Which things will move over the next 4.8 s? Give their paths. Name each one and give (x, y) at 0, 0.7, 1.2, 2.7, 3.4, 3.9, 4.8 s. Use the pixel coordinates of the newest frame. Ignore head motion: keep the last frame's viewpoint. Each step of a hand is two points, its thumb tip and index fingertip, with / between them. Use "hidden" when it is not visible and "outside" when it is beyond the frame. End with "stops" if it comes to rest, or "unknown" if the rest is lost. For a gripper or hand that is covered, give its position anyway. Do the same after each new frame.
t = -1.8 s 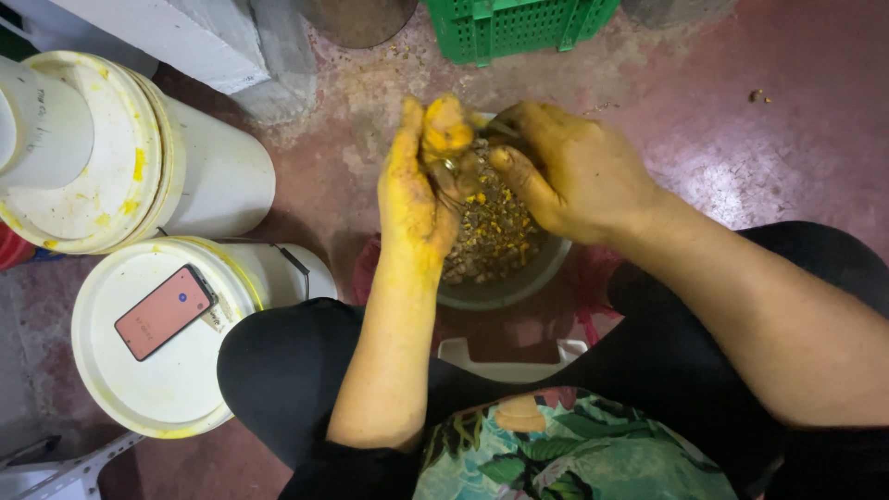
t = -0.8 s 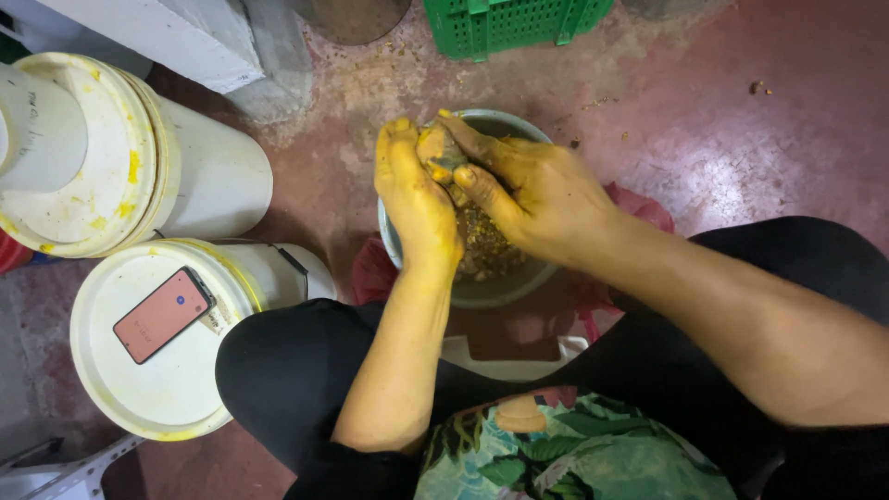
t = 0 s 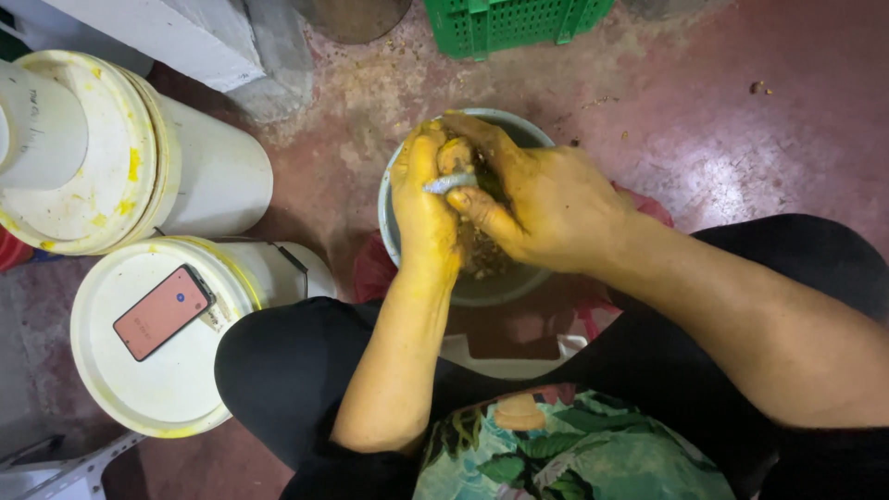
small kitchen knife: (461, 182) (455, 183) (468, 149) (464, 144) (437, 185) (449, 103) (424, 139)
thick knobby turmeric root: (453, 157) (447, 161) (437, 150) (396, 141) (444, 150) (471, 172) (442, 167)
left hand: (438, 134)/(438, 158) (433, 137)/(430, 165) (407, 116)/(442, 128) (361, 106)/(405, 101) (424, 124)/(433, 136) (445, 148)/(455, 157) (408, 142)/(422, 150)
right hand: (458, 197)/(455, 115) (462, 197)/(448, 106) (474, 171)/(453, 102) (503, 208)/(482, 187) (471, 202)/(465, 111) (467, 123)/(458, 143) (462, 170)/(434, 123)

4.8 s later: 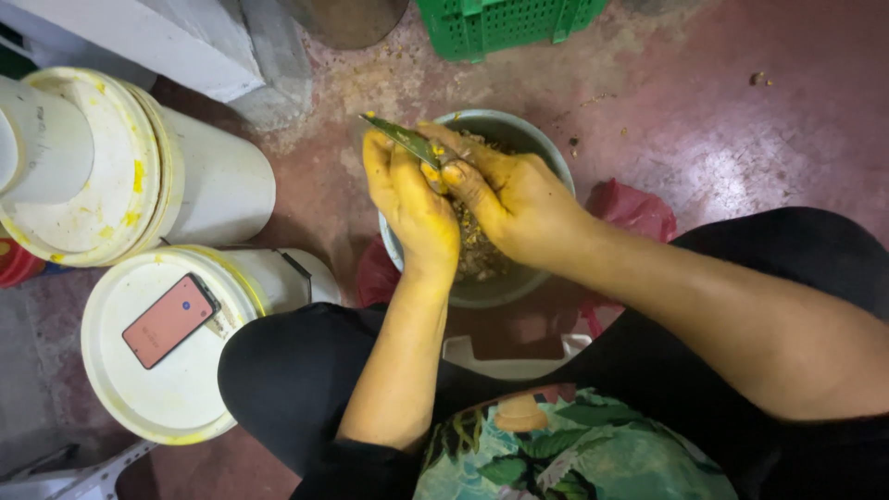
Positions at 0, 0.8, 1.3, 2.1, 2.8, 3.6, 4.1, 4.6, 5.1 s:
small kitchen knife: (414, 143) (416, 182) (460, 95) (460, 128) (425, 178) (446, 129) (422, 187) (435, 146) (434, 151)
thick knobby turmeric root: (435, 169) (435, 161) (434, 159) (436, 165) (436, 146) (442, 154) (431, 159) (427, 154) (431, 131)
left hand: (400, 146)/(413, 153) (417, 133)/(428, 142) (421, 137)/(426, 148) (405, 110)/(439, 169) (388, 119)/(435, 111) (425, 139)/(406, 112) (388, 140)/(401, 128) (389, 144)/(391, 100) (446, 184)/(427, 84)
right hand: (453, 172)/(424, 127) (455, 199)/(442, 114) (485, 115)/(448, 107) (477, 128)/(468, 154) (469, 197)/(451, 108) (477, 143)/(471, 139) (459, 196)/(426, 126) (476, 169)/(444, 123) (475, 176)/(450, 107)

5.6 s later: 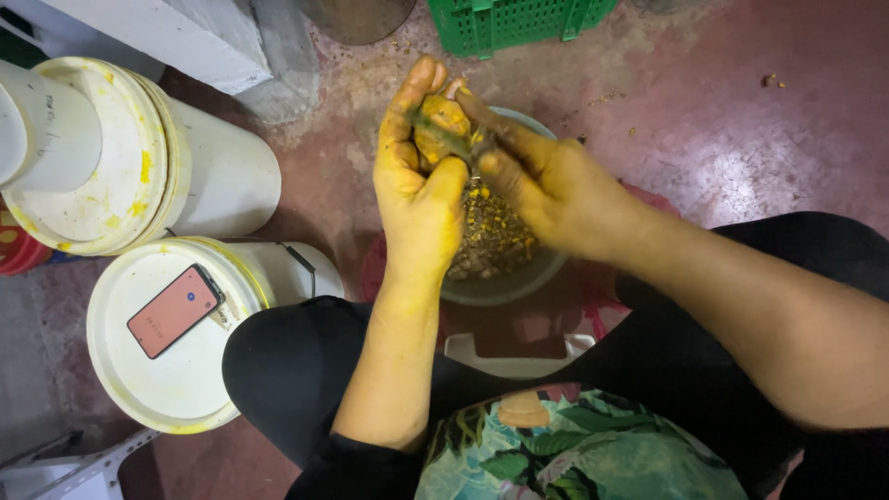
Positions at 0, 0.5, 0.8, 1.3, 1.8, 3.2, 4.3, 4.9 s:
small kitchen knife: (451, 142) (457, 133) (525, 208) (526, 173) (557, 128) (600, 145) (533, 138) (470, 193)
long thin turmeric root: hidden hidden hidden hidden hidden hidden (459, 162) (440, 167)
left hand: (452, 171)/(425, 75) (451, 168)/(457, 165) (416, 163)/(418, 152) (459, 121)/(444, 100) (544, 173)/(532, 154) (496, 156)/(485, 145) (459, 132)/(470, 120) (470, 212)/(447, 134)
right hand: (481, 162)/(461, 102) (488, 151)/(499, 141) (559, 213)/(557, 213) (536, 183)/(561, 192) (565, 153)/(571, 168) (646, 169)/(622, 131) (558, 155)/(561, 152) (517, 230)/(510, 206)

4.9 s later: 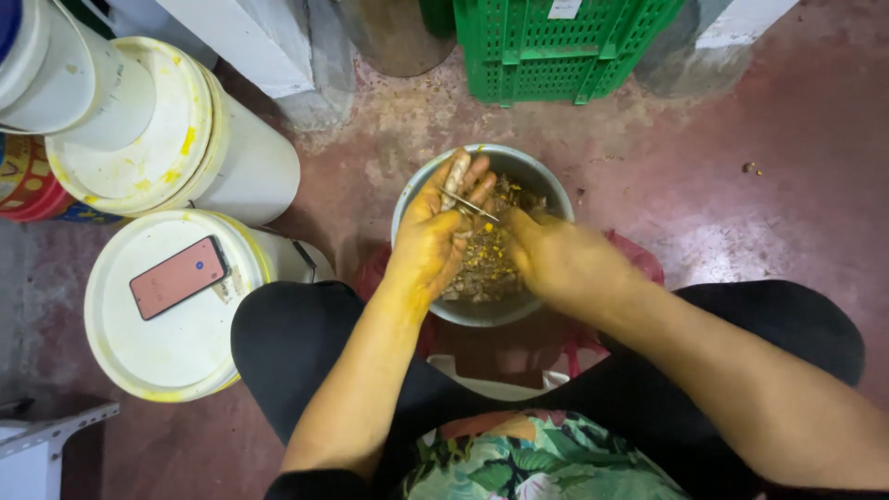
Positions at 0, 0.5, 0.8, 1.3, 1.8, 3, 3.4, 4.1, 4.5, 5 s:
small kitchen knife: (476, 208) (469, 211) (485, 213) (462, 205) (461, 201) (479, 211) (465, 201) (476, 219) (482, 177) (490, 175)
long thin turmeric root: (454, 182) (463, 192) (468, 196) (466, 191) (468, 192) (465, 208) (463, 203) (460, 197) (464, 183) (468, 184)
left hand: (475, 224)/(465, 156) (477, 234)/(471, 170) (480, 232)/(477, 170) (483, 234)/(474, 169) (475, 226)/(476, 155) (413, 171)/(484, 165) (409, 167)/(485, 157) (386, 168)/(475, 155) (440, 167)/(482, 145) (471, 219)/(479, 146)
right hand: (513, 245)/(510, 226) (504, 246)/(510, 235) (511, 238)/(510, 231) (501, 245)/(502, 227) (495, 239)/(499, 210) (487, 238)/(500, 243) (504, 234)/(514, 230) (500, 251)/(512, 243) (511, 215)/(520, 212) (525, 217)/(531, 205)

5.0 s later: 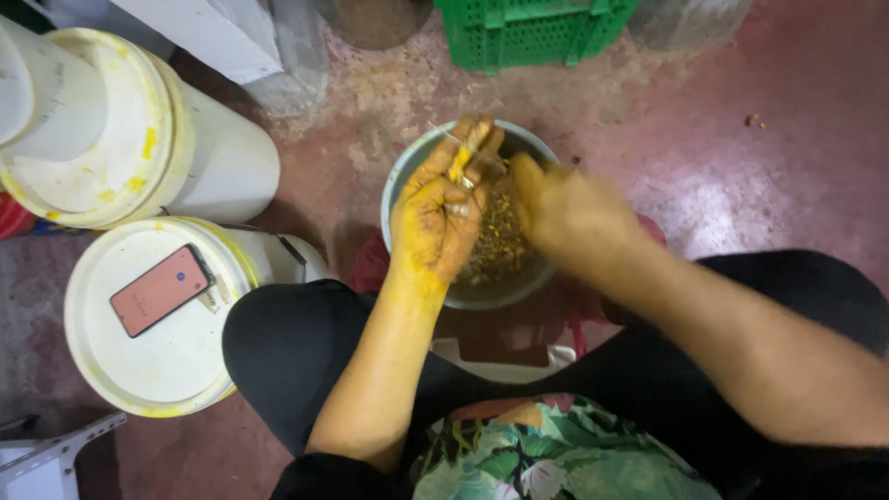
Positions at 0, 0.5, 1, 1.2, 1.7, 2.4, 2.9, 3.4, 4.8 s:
small kitchen knife: (483, 154) (500, 144) (467, 168) (460, 172) (474, 142) (492, 124) (467, 164) (458, 184) (469, 183)
long thin turmeric root: (460, 167) (455, 174) (468, 182) (465, 182) (464, 186) (472, 181) (474, 197) (464, 187) (478, 199)
left hand: (466, 205)/(470, 122) (461, 205)/(453, 127) (469, 212)/(467, 132) (472, 215)/(467, 135) (476, 222)/(463, 139) (467, 191)/(473, 133) (471, 183)/(474, 186) (458, 190)/(449, 194) (474, 184)/(474, 191)
right hand: (524, 199)/(530, 185) (524, 176)/(537, 174) (491, 195)/(507, 107) (484, 198)/(493, 115) (497, 177)/(484, 116) (512, 157)/(499, 104) (497, 193)/(486, 117) (490, 208)/(482, 127) (487, 202)/(490, 119)

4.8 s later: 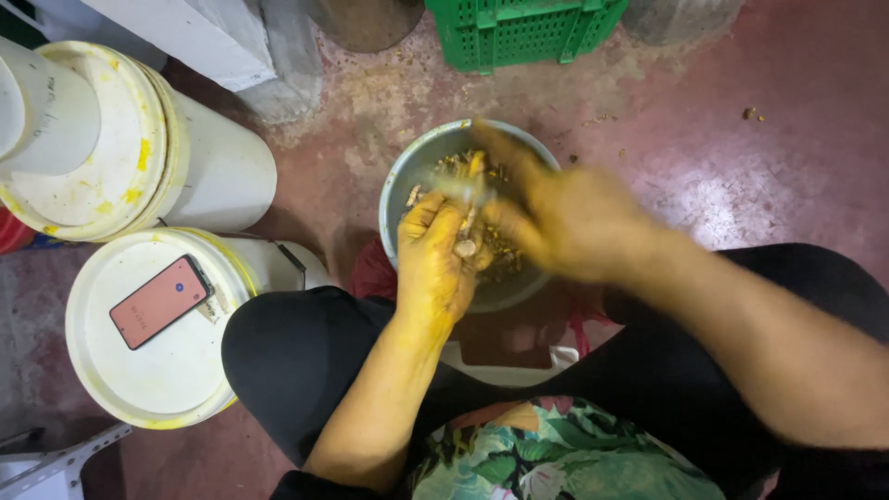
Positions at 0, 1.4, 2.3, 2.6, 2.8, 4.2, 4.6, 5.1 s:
small kitchen knife: (461, 189) (460, 196) (461, 196) (474, 164) (469, 189) (464, 216) (487, 197) (493, 194)
long thin turmeric root: (471, 204) (474, 207) (469, 215) (476, 216) (473, 213) (461, 190) (462, 184) (475, 170)
left hand: (466, 190)/(466, 196) (472, 207)/(465, 196) (458, 215)/(461, 206) (465, 211)/(477, 189) (467, 211)/(450, 212) (464, 163)/(479, 149) (465, 154)/(477, 156) (469, 151)/(491, 135)
right hand: (479, 208)/(481, 124) (487, 221)/(474, 129) (495, 222)/(477, 138) (503, 197)/(495, 149) (499, 219)/(486, 135) (496, 242)/(507, 233) (495, 217)/(510, 211) (513, 229)/(524, 216)

